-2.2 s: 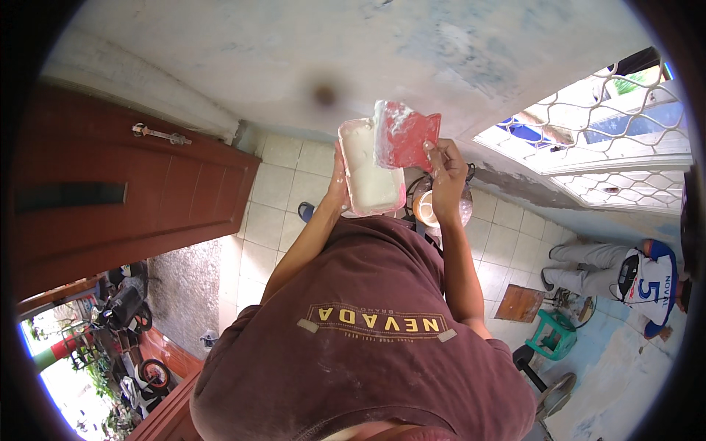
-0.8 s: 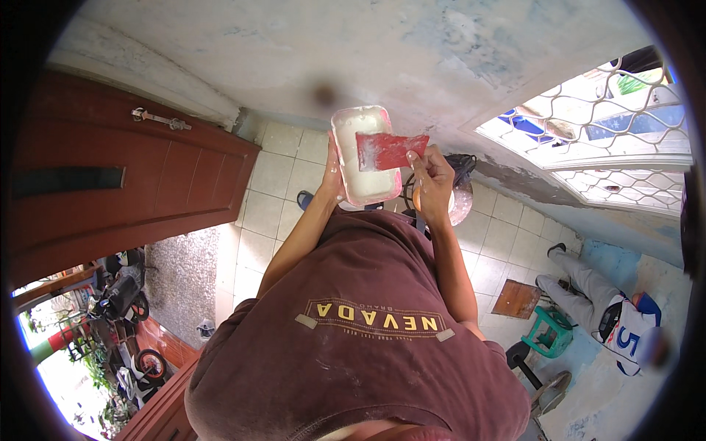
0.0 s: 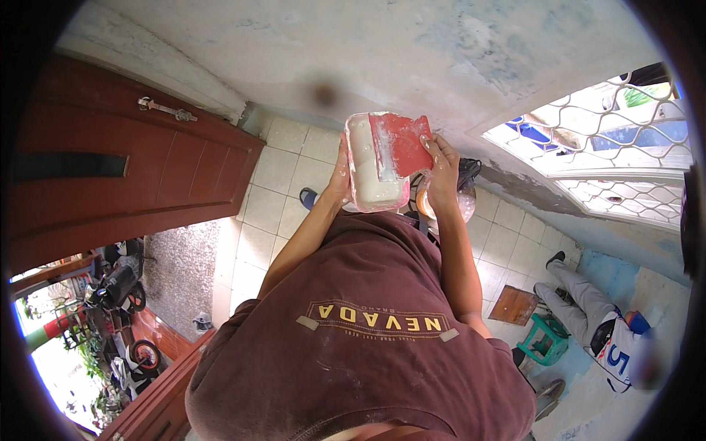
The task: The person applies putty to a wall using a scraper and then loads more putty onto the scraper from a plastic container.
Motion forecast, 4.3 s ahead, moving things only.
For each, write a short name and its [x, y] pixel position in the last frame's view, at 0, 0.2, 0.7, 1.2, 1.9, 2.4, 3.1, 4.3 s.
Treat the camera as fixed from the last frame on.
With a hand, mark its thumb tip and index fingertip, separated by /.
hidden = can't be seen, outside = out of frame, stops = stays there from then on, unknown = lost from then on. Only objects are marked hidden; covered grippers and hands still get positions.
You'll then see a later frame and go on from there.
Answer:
pink plastic putty container: [374, 163] [377, 163] [379, 161] [380, 169] [375, 168] [377, 157] [370, 147] [345, 137]
red plastic scraper: [400, 144] [403, 145] [405, 143] [415, 135] [451, 104] [417, 123] [401, 137] [344, 126]
left hand: [340, 134]/[374, 133] [343, 132]/[375, 132] [344, 133]/[374, 130] [349, 133]/[382, 133] [345, 134]/[381, 133] [343, 131]/[374, 128] [338, 127]/[377, 121] [323, 117]/[356, 110]
right hand: [426, 138]/[417, 143] [427, 139]/[421, 143] [429, 139]/[421, 144] [439, 133]/[432, 134] [463, 121]/[463, 121] [416, 145]/[427, 134] [407, 144]/[410, 136] [354, 141]/[352, 126]

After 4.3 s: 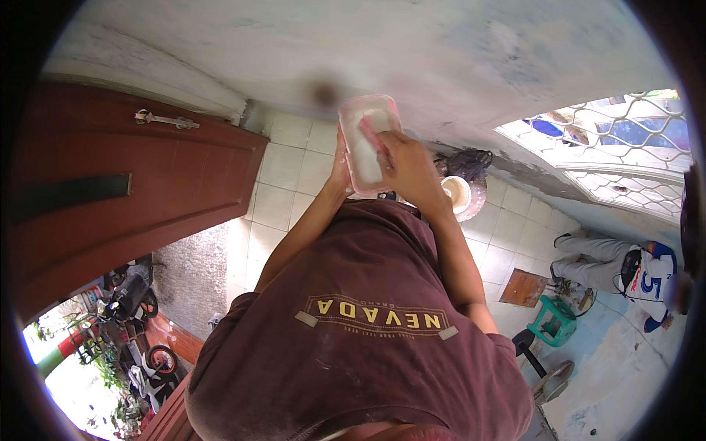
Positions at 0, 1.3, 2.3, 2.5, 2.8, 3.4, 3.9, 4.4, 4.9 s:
pink plastic putty container: [368, 143] [301, 159] [300, 165] [296, 164] [297, 165] [291, 168] [291, 174] [298, 174] [299, 172]
red plastic scraper: [372, 136] [292, 148] [281, 150] [278, 165] [275, 155] [279, 170] [285, 163] [281, 162] [279, 172]
left hand: [344, 123]/[378, 114] [279, 139]/[314, 132] [274, 145]/[311, 138] [270, 147]/[307, 140] [274, 146]/[308, 138] [268, 151]/[301, 143] [268, 151]/[304, 141] [274, 156]/[305, 142] [276, 156]/[306, 147]
right hand: [384, 153]/[380, 136] [293, 161]/[299, 158] [280, 161]/[290, 160] [277, 172]/[289, 170] [272, 161]/[285, 160] [279, 177]/[292, 178] [285, 173]/[298, 174] [284, 176]/[295, 161] [283, 187]/[293, 178]

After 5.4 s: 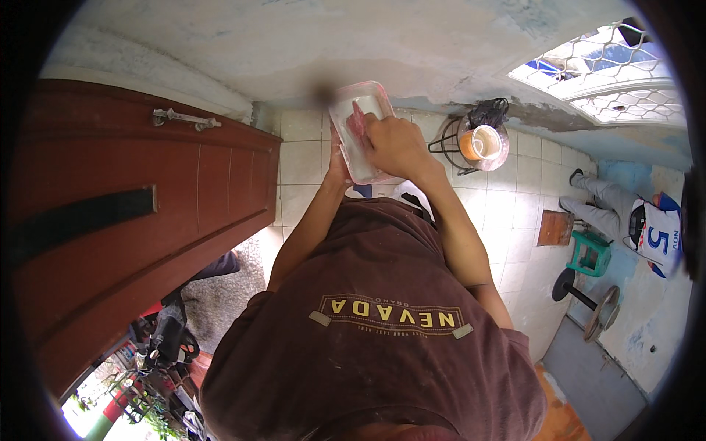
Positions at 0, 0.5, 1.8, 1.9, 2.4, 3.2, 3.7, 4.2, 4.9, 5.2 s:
pink plastic putty container: [363, 132] [361, 128] [364, 124] [362, 125] [361, 126] [361, 125] [365, 126] [365, 125] [369, 121] [370, 120]
red plastic scraper: [359, 125] [361, 120] [353, 108] [356, 107] [352, 112] [366, 107] [376, 106] [360, 118] [381, 108] [389, 105]
right hand: [368, 140]/[376, 129] [370, 133]/[376, 119] [358, 125]/[367, 114] [360, 125]/[370, 115] [357, 131]/[366, 116] [369, 127]/[378, 117] [381, 128]/[386, 121] [367, 134]/[377, 129] [387, 125]/[395, 123] [394, 120]/[403, 119]

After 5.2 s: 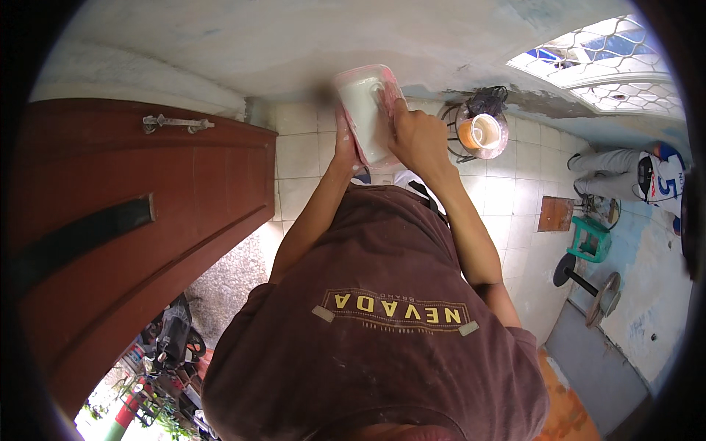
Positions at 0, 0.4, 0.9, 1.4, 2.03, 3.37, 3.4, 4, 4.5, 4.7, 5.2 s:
pink plastic putty container: [368, 117] [393, 106] [444, 102] [491, 101] [507, 107] [495, 120] [496, 120] [489, 113] [483, 111] [485, 112] [477, 110]
red plastic scraper: [388, 103] [420, 92] [467, 94] [515, 101] [532, 95] [509, 98] [502, 98] [514, 108] [496, 109] [507, 104] [483, 121]
left hand: [333, 104]/[371, 91] [361, 92]/[396, 83] [422, 78]/[445, 76] [476, 84]/[487, 82] [490, 89]/[503, 87] [469, 103]/[487, 92] [470, 102]/[488, 91] [464, 97]/[485, 86] [457, 100]/[477, 89] [459, 99]/[482, 87] [450, 101]/[467, 88]
right hand: [394, 118]/[403, 116] [423, 109]/[432, 111] [471, 111]/[478, 112] [520, 117]/[523, 114] [535, 115]/[538, 108] [513, 119]/[514, 109] [511, 121]/[511, 108] [521, 119]/[520, 120] [502, 125]/[505, 120] [513, 116]/[516, 116] [489, 130]/[492, 129]

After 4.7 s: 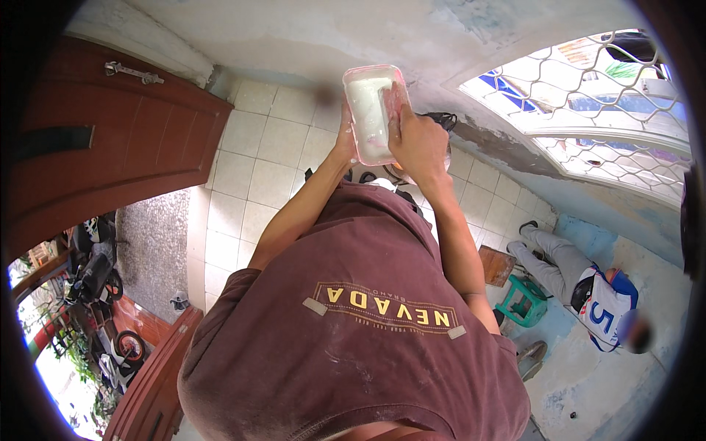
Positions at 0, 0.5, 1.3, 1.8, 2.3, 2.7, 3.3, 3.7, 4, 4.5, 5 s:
pink plastic putty container: [376, 115] [372, 112] [349, 116] [352, 118] [358, 120] [348, 120] [346, 117] [343, 118] [357, 118] [373, 116] [382, 109]
red plastic scraper: [392, 105] [357, 119] [359, 103] [345, 108] [341, 108] [358, 99] [330, 117] [358, 99] [382, 103] [380, 104] [398, 99]
left hand: [346, 94]/[384, 88] [338, 95]/[372, 89] [320, 101]/[354, 88] [317, 104]/[353, 93] [323, 102]/[358, 91] [319, 104]/[356, 93] [311, 104]/[344, 93] [316, 102]/[349, 88] [328, 101]/[364, 93] [344, 97]/[376, 90] [347, 91]/[383, 83]
right hand: [393, 118]/[405, 121] [361, 130]/[370, 130] [364, 117]/[376, 119] [350, 120]/[361, 123] [345, 120]/[355, 121] [360, 113]/[370, 114] [335, 129]/[346, 130] [364, 107]/[374, 111] [386, 116]/[393, 115] [383, 121]/[390, 124] [400, 111]/[409, 109]

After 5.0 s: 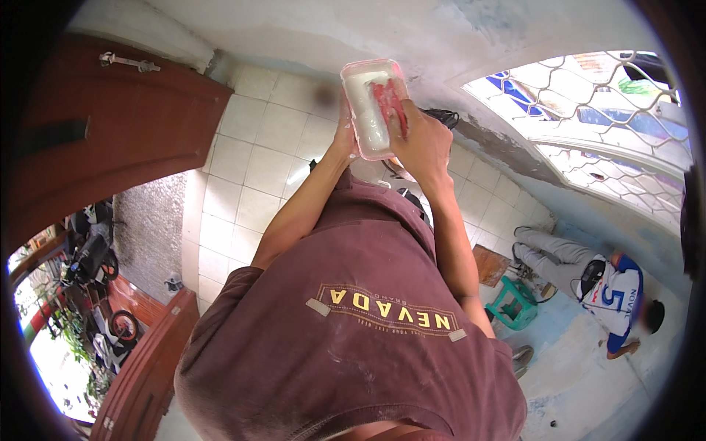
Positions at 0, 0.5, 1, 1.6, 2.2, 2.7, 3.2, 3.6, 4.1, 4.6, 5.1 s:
pink plastic putty container: [375, 109] [438, 142] [463, 177] [438, 162] stops
red plastic scraper: [389, 103] [457, 137] [475, 177] [446, 165] [436, 166] stops
black plastic bag: [442, 118] [442, 118] [442, 118] [442, 118] [442, 118] [434, 123] [474, 148] [477, 182] [456, 191] [446, 192] [445, 192]
left hand: [339, 88]/[380, 80] [411, 120]/[429, 117] [448, 168]/[444, 169] [432, 169]/[422, 166] [424, 182]/[423, 181] [424, 160]/[423, 159] [438, 124]/[441, 122] [458, 168]/[459, 174] [444, 182]/[452, 195] [435, 184]/[446, 200] [435, 181]/[446, 197]
right hand: [393, 114]/[402, 112] [460, 150]/[462, 135] [476, 186]/[478, 180] [444, 172]/[449, 169] [448, 124]/[456, 119] [436, 117]/[436, 105] [492, 162]/[492, 142] [489, 162]/[487, 149] [461, 148]/[459, 140] [446, 148]/[444, 142] [447, 149]/[442, 144]

